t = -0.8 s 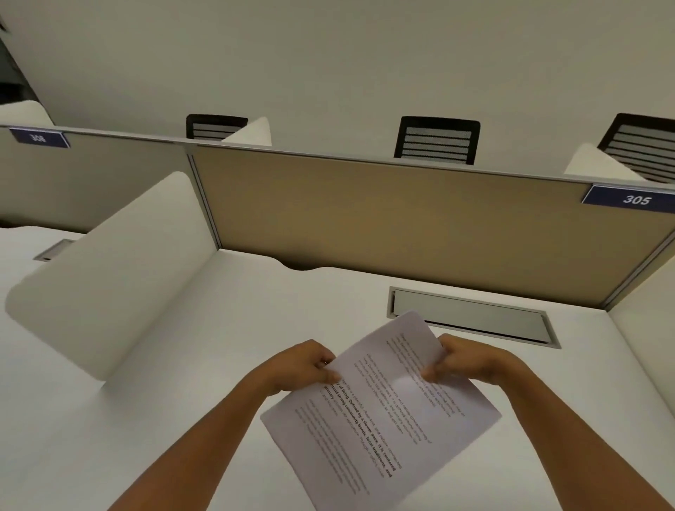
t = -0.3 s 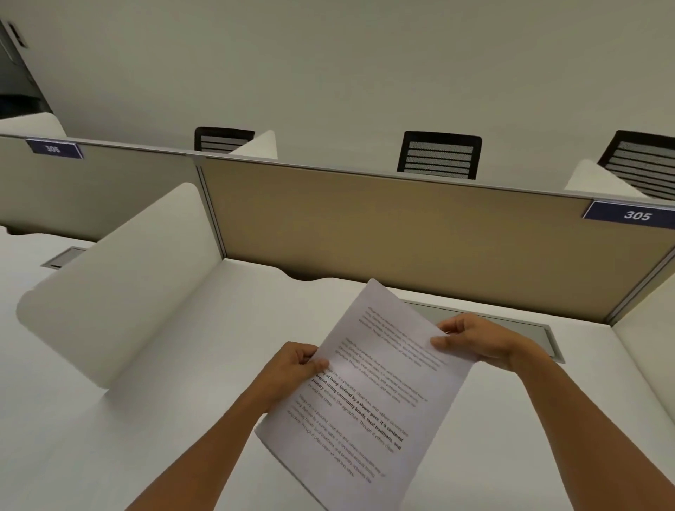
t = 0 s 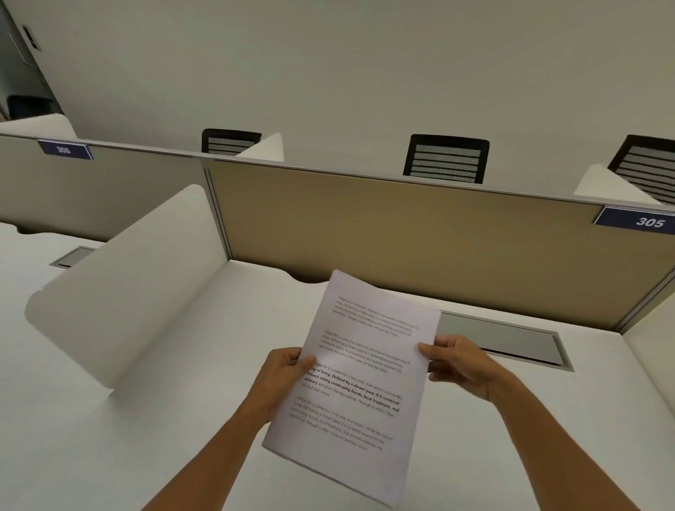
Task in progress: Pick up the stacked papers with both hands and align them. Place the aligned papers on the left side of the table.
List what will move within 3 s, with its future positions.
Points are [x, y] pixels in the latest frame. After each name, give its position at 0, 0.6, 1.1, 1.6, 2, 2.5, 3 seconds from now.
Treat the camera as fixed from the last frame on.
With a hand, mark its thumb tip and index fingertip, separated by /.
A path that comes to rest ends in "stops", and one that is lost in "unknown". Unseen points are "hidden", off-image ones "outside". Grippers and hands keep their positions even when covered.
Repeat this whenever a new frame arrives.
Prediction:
stack of printed white papers: [355, 385] [294, 340] [248, 310] [239, 302] [237, 291] [235, 299] [236, 297]
left hand: [317, 359]/[323, 364] [260, 329]/[266, 332] [218, 305]/[220, 306] [200, 319]/[201, 315] [202, 306]/[202, 302] [201, 313]/[199, 310] [203, 308]/[200, 312]
right hand: [419, 348]/[411, 351] [332, 383]/[329, 383] [276, 355]/[274, 352] [259, 330]/[262, 330] [252, 319]/[253, 321] [248, 327]/[250, 330] [249, 319]/[254, 320]

